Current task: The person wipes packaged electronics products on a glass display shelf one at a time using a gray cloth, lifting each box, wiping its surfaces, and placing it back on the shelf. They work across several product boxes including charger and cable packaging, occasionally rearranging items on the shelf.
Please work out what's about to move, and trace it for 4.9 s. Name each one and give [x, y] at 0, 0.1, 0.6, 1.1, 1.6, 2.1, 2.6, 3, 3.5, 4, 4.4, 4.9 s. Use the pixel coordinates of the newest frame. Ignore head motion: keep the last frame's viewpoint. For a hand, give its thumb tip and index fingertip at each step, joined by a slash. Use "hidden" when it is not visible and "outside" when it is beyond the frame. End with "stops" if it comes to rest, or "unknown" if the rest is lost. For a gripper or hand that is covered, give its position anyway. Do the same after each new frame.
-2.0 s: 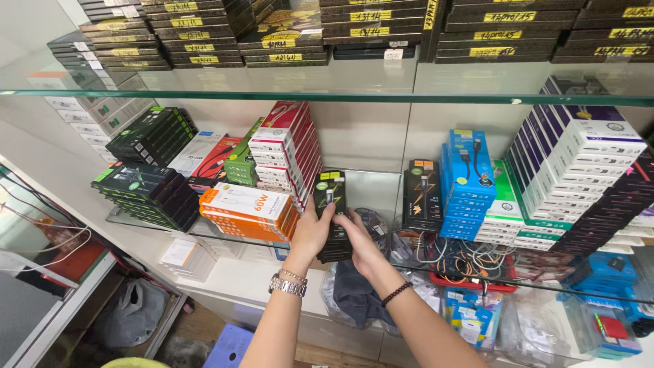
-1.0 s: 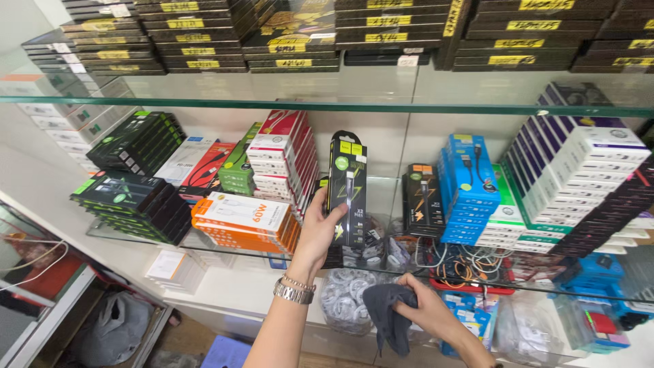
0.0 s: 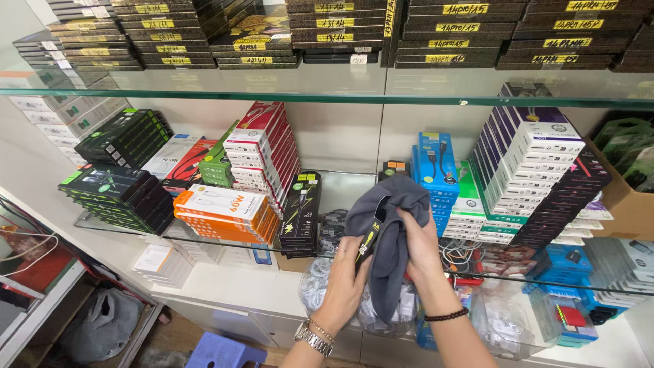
gray cloth: [390, 230] [390, 233] [417, 286] [419, 276] [411, 276] [370, 251] [371, 241] [377, 250] [395, 223] [376, 281] [423, 282] [415, 274]
black and green cable box: [370, 237] [367, 238] [361, 192] [363, 190] [363, 190] [364, 190] [364, 190] [364, 190] [364, 190] [364, 190] hidden hidden
black and green cable box: [300, 208] [300, 208] [300, 208] [300, 208] [300, 208] [305, 189] [348, 207] [364, 214] [377, 237] [357, 214] [366, 190] [366, 181]
left hand: [367, 260]/[365, 242] [367, 256]/[364, 235] [358, 177]/[343, 163] [371, 206]/[365, 188] [371, 202]/[361, 180] [326, 211]/[291, 178] [345, 222]/[342, 211] [352, 223]/[358, 216] [378, 252]/[378, 227] [348, 203]/[342, 194] [366, 176]/[342, 168] [376, 193]/[357, 176]
right hand: [398, 208]/[405, 191] [403, 213]/[408, 200] [424, 275]/[436, 263] [429, 267]/[442, 255] [423, 263]/[435, 251] [395, 236]/[401, 220] [372, 214]/[386, 196] [374, 235]/[395, 210] [397, 213]/[403, 191] [378, 266]/[386, 247] [425, 271]/[431, 254] [417, 267]/[423, 252]

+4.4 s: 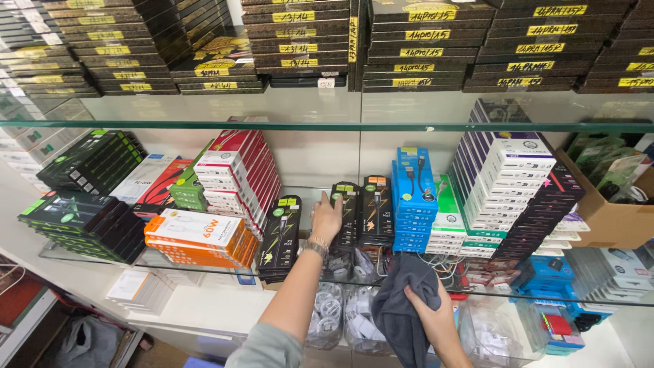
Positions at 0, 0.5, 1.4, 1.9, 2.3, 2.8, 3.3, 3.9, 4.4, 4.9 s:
gray cloth: [405, 305] [398, 300] [389, 298] [333, 263] [385, 269] [379, 248] [391, 293] [392, 304] [382, 302] [390, 297]
black and green cable box: [280, 233] [280, 233] [280, 233] [318, 228] [347, 264] [357, 246] [341, 256] [370, 243] [343, 202] [345, 203]
left hand: [346, 194]/[322, 185] [357, 210]/[338, 193] [320, 219]/[294, 200] [306, 227]/[300, 222] [339, 249]/[344, 241] [357, 267]/[351, 249] [332, 236]/[327, 223] [361, 235]/[365, 227] [342, 187]/[328, 175] [341, 180]/[317, 175]
right hand: [408, 290]/[415, 272] [400, 286]/[406, 269] [398, 283]/[403, 271] [332, 265]/[348, 232] [382, 251]/[397, 230] [386, 231]/[385, 219] [387, 289]/[399, 264] [384, 285]/[401, 250] [383, 292]/[399, 271] [391, 290]/[404, 267]

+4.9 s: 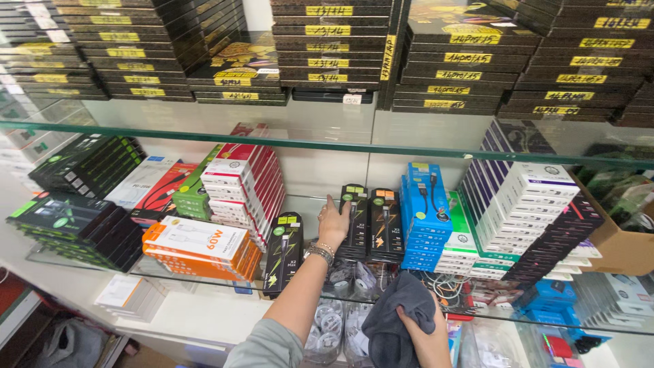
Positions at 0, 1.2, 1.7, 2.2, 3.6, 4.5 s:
gray cloth: [399, 319] [398, 286] [382, 290] [379, 315] [346, 282] [449, 320]
black and green cable box: [284, 252] [355, 282] [354, 260] [347, 230] [351, 211] [351, 211]
black and green cable box: hidden [289, 262] [289, 262] [289, 262] [329, 263] [424, 306]
left hand: [352, 195]/[327, 188] [354, 278]/[349, 258] [355, 277]/[339, 258] [346, 232]/[332, 218] [313, 268]/[327, 257] [415, 332]/[411, 298]
right hand: [400, 311]/[413, 288] [395, 262]/[397, 247] [384, 264]/[381, 253] [381, 293]/[385, 278] [340, 303]/[357, 255] [460, 306]/[468, 290]

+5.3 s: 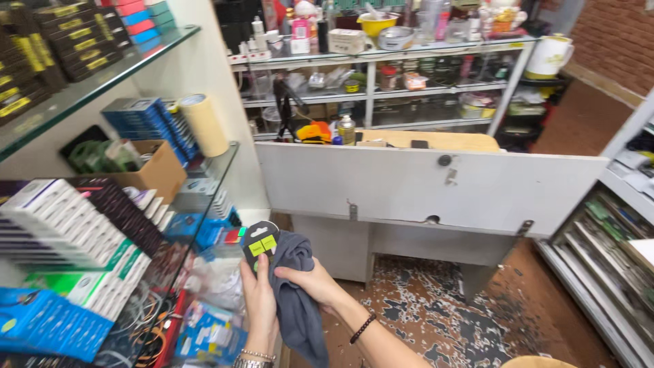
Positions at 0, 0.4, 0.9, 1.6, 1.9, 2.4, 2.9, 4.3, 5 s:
gray cloth: [296, 291] [320, 301] [233, 283] [179, 290] [159, 191] [176, 188] [164, 211] outside outside
black and green cable box: [263, 254] [274, 255] [193, 274] outside outside outside outside stops
left hand: [261, 256]/[259, 246] [257, 229]/[268, 219] [189, 269]/[189, 258] outside outside outside outside outside outside
right hand: [277, 272]/[275, 263] [306, 281]/[301, 275] [237, 319]/[225, 275] [163, 279]/[172, 254] [139, 177]/[157, 158] [154, 212]/[161, 182] [164, 212]/[166, 205] outside outside

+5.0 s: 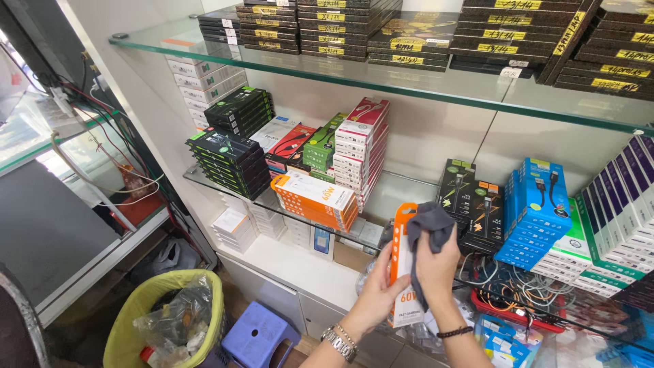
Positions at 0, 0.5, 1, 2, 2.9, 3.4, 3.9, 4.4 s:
gray cloth: [429, 233] [420, 253] [412, 270] outside outside outside outside outside
orange and white 60W cable box: [406, 266] [394, 268] [398, 228] outside outside outside outside outside
left hand: [408, 278]/[395, 239] [402, 274]/[395, 250] [397, 243]/[386, 222] [552, 330]/[581, 334] outside outside outside outside
right hand: [420, 228]/[431, 213] [424, 237]/[423, 217] [410, 260]/[417, 242] outside outside outside outside outside

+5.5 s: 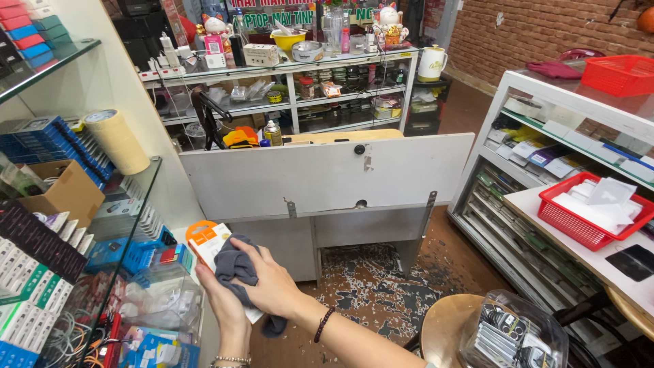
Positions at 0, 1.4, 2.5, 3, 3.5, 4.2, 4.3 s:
gray cloth: [240, 271] [251, 290] [236, 304] [253, 289] [259, 285] [206, 271] [209, 258]
orange and white 60W cable box: [218, 261] [211, 271] [174, 282] [194, 278] [186, 278] [180, 273] [195, 290]
left hand: [196, 267]/[199, 244] [211, 276]/[195, 263] [159, 286]/[162, 274] [173, 280]/[175, 269] [186, 277]/[173, 273] [184, 286]/[189, 270] [188, 286]/[186, 278]
right hand: [235, 280]/[238, 244] [233, 287]/[228, 278] [228, 281]/[235, 261] [244, 269]/[256, 254] [249, 262]/[258, 247] [205, 287]/[205, 251] [207, 269]/[209, 241]

